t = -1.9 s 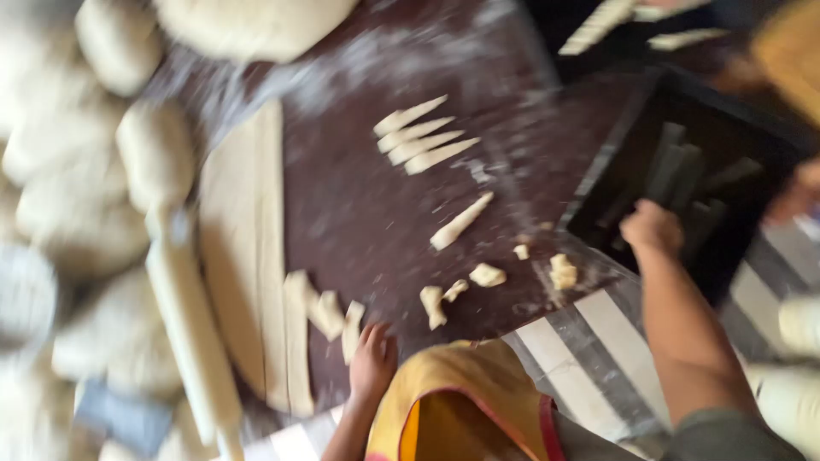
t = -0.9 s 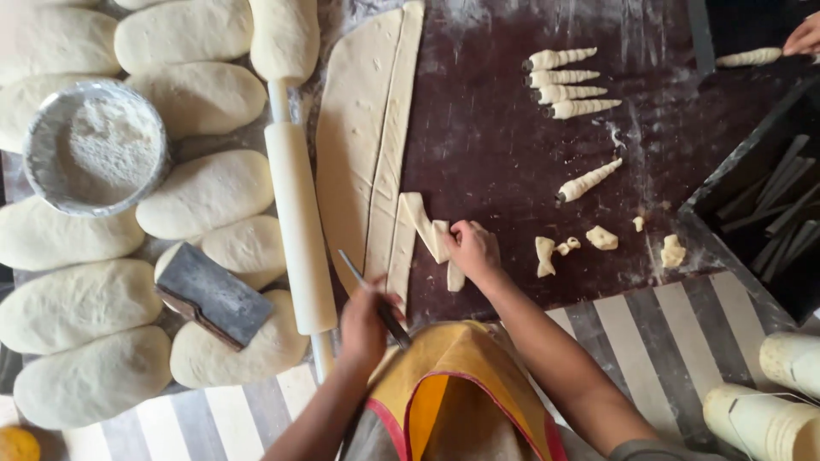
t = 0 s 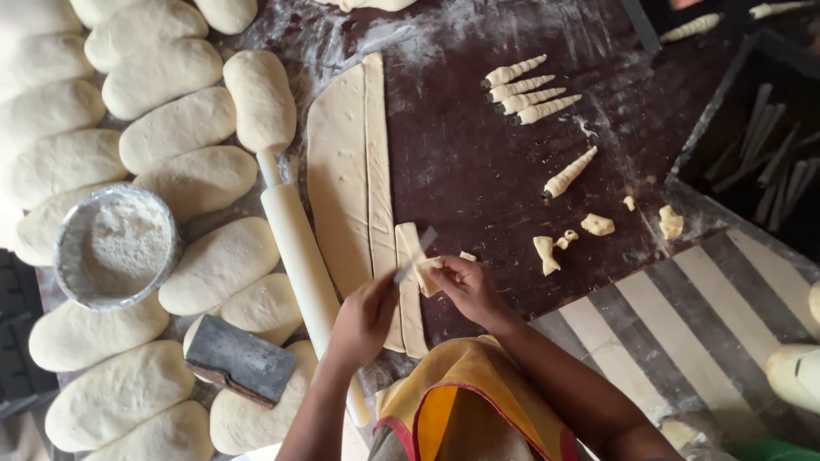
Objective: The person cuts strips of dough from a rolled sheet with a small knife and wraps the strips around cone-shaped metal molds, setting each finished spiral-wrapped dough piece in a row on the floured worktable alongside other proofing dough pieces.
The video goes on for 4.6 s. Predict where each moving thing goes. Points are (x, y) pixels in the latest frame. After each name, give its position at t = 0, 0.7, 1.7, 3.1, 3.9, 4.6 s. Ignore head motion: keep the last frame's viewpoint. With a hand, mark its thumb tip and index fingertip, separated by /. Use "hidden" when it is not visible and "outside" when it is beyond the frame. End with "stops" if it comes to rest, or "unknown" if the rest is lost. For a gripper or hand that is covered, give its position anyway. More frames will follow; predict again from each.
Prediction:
metal cone mold: (410, 261) (405, 297) (412, 297) (428, 290) (435, 277) (437, 267)
dough strip: (416, 262) (413, 266) (421, 282) (440, 287) (442, 274) (433, 270)
left hand: (394, 288)/(394, 267) (392, 319)/(387, 300) (391, 327)/(384, 309) (379, 311)/(385, 315) (391, 304)/(390, 299) (395, 298)/(394, 294)
right hand: (433, 273)/(428, 266) (425, 277)/(417, 265) (422, 292)/(409, 283) (421, 309)/(404, 291) (419, 298)/(409, 278) (416, 293)/(409, 266)

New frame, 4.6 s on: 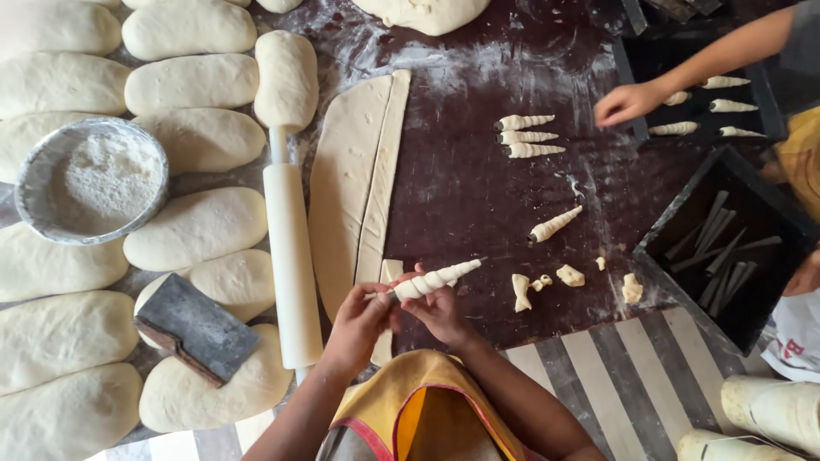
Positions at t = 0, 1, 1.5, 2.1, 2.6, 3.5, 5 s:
metal cone mold: (432, 280) (436, 275) (436, 266) (435, 276) (399, 266) (516, 234) (540, 226)
dough strip: (436, 279) (440, 274) (438, 263) (438, 275) (401, 265) (517, 234) (541, 225)
left hand: (384, 300)/(384, 296) (386, 296)/(383, 287) (385, 293)/(383, 291) (390, 290)/(382, 277) (389, 292)/(381, 273) (489, 256)/(488, 236) (365, 314)/(374, 308)
right hand: (406, 300)/(404, 273) (399, 296)/(393, 272) (399, 300)/(393, 272) (397, 309)/(393, 294) (379, 315)/(375, 309) (483, 285)/(505, 260) (422, 300)/(416, 296)

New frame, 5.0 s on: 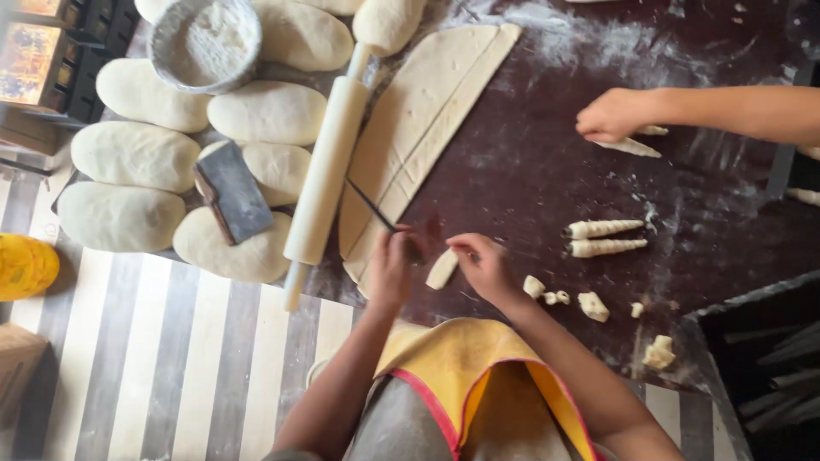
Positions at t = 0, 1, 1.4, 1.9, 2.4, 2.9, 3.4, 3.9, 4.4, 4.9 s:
metal cone mold: (381, 218) (419, 208) (465, 200) (406, 248) (410, 238) (414, 234) (423, 260) (406, 256) (410, 259) (405, 254)
dough strip: hidden (415, 234) (460, 243) (432, 260) (425, 252) (444, 258) stops
left hand: (401, 236)/(411, 235) (415, 247)/(409, 228) (441, 232)/(427, 222) (407, 267)/(410, 280) (416, 260)/(414, 267) (394, 245)/(398, 260) (394, 266)/(401, 258) (389, 267)/(398, 256) (384, 265)/(390, 257) (387, 264)/(394, 244)
right hand: (458, 248)/(454, 242) (424, 225)/(430, 214) (396, 270)/(404, 251) (454, 253)/(441, 238) (429, 285)/(448, 252) (466, 261)/(454, 255) (458, 264)/(448, 253) (454, 258)/(452, 241) (460, 257)/(454, 246) (452, 254)/(451, 242)

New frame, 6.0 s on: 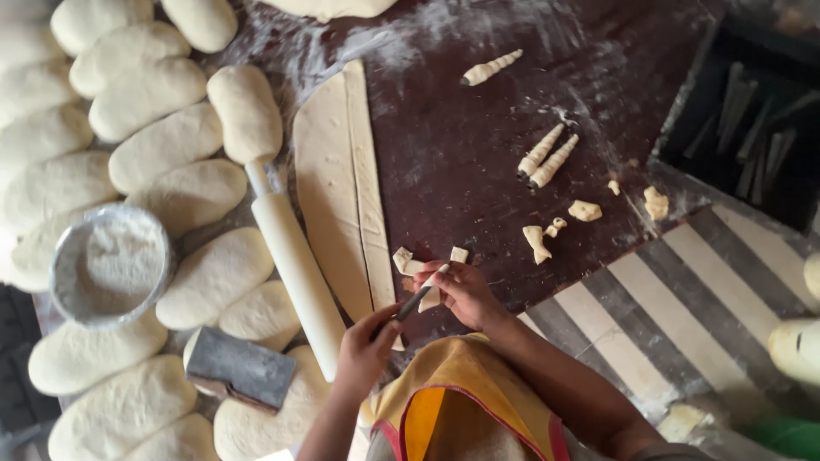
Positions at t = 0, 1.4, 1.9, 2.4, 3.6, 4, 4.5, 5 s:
metal cone mold: (416, 296) (427, 283) (437, 281) (443, 279) (450, 280) (453, 277) (453, 273) (447, 265)
dough strip: (429, 279) (440, 275) (445, 276) (450, 274) (454, 279) (457, 275) (455, 272) (450, 263)
left hand: (394, 323)/(399, 310) (380, 300)/(396, 297) (386, 298)/(404, 296) (391, 296)/(403, 296) (394, 294)/(399, 292) stops
right hand: (438, 277)/(425, 270) (430, 289)/(418, 277) (425, 293)/(416, 283) stops

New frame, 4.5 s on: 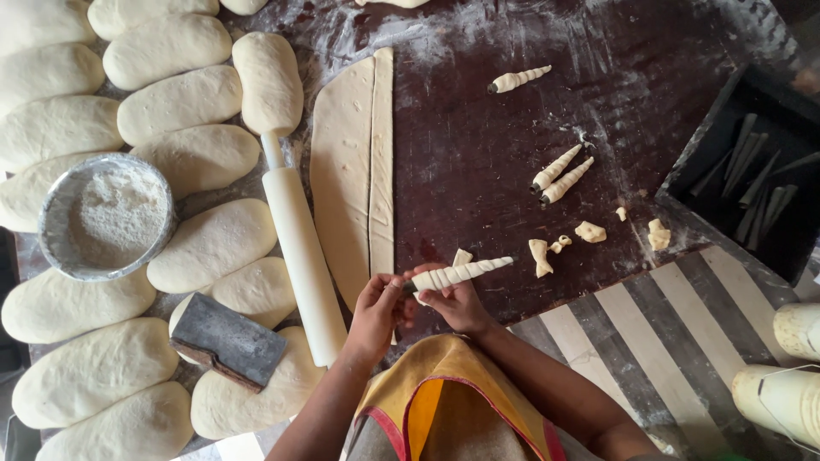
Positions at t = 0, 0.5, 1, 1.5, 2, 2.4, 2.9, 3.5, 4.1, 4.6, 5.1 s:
metal cone mold: (456, 274) (453, 265) (450, 255) (437, 246) (438, 253) (423, 268) (425, 249) (572, 216) (542, 162) stops
metal cone mold: hidden hidden hidden hidden hidden hidden hidden hidden (757, 179) (696, 203) (477, 241)
dough strip: (459, 273) (456, 263) (452, 253) (439, 244) (438, 251) (423, 266) (425, 248) (572, 216) (542, 162) stops
small dough scrap: hidden hidden hidden hidden hidden hidden (466, 294) (491, 274) (515, 254) stops
left hand: (396, 280)/(401, 285) (398, 284)/(401, 288) (401, 287)/(406, 287) (404, 291)/(397, 288) (414, 302)/(398, 294) (418, 291)/(404, 287) (411, 265)/(400, 267) (547, 246)/(536, 229) (515, 182)/(511, 169) (504, 238)/(502, 234) (496, 249)/(497, 243)
right hand: (422, 293)/(415, 274) (421, 291)/(417, 269) (423, 289)/(416, 269) (416, 288)/(411, 278) (420, 289)/(413, 279) (406, 319)/(398, 301) (453, 310)/(445, 304) (513, 264)/(505, 261) (715, 203)/(729, 198) (697, 199)/(704, 194) (634, 227)/(626, 221)

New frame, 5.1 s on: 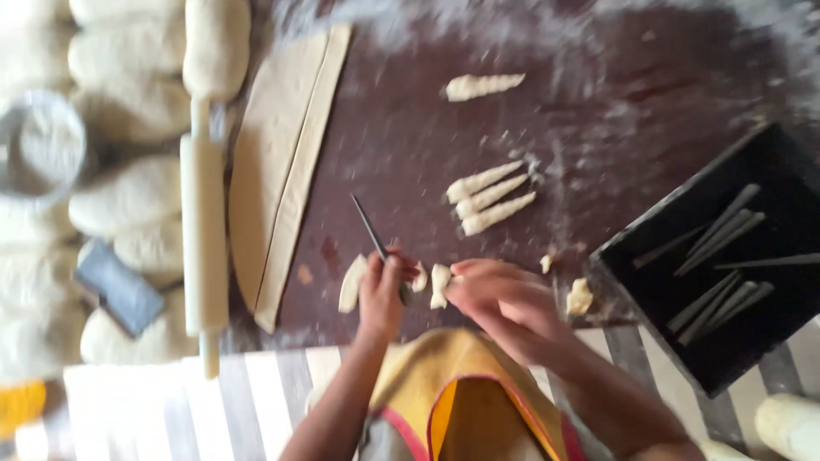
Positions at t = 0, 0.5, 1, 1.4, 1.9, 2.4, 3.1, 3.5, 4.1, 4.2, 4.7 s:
metal cone mold: (379, 246) (308, 246) (276, 248) (287, 235) (304, 243) (270, 223) (241, 229) (260, 284) (264, 283) (247, 311) (244, 303)
long dough strip: (301, 177) (301, 177) (301, 177) (301, 177) (368, 168) (299, 228) (310, 250) (298, 263) (295, 258) stops
left hand: (397, 260)/(403, 252) (320, 265)/(326, 257) (284, 273)/(293, 268) (281, 258)/(298, 246) (300, 265)/(309, 253) (280, 249)/(280, 246) (247, 269)/(258, 260) (236, 305)/(247, 279) (229, 309)/(240, 290) (225, 313)/(254, 307) (220, 307)/(249, 310)

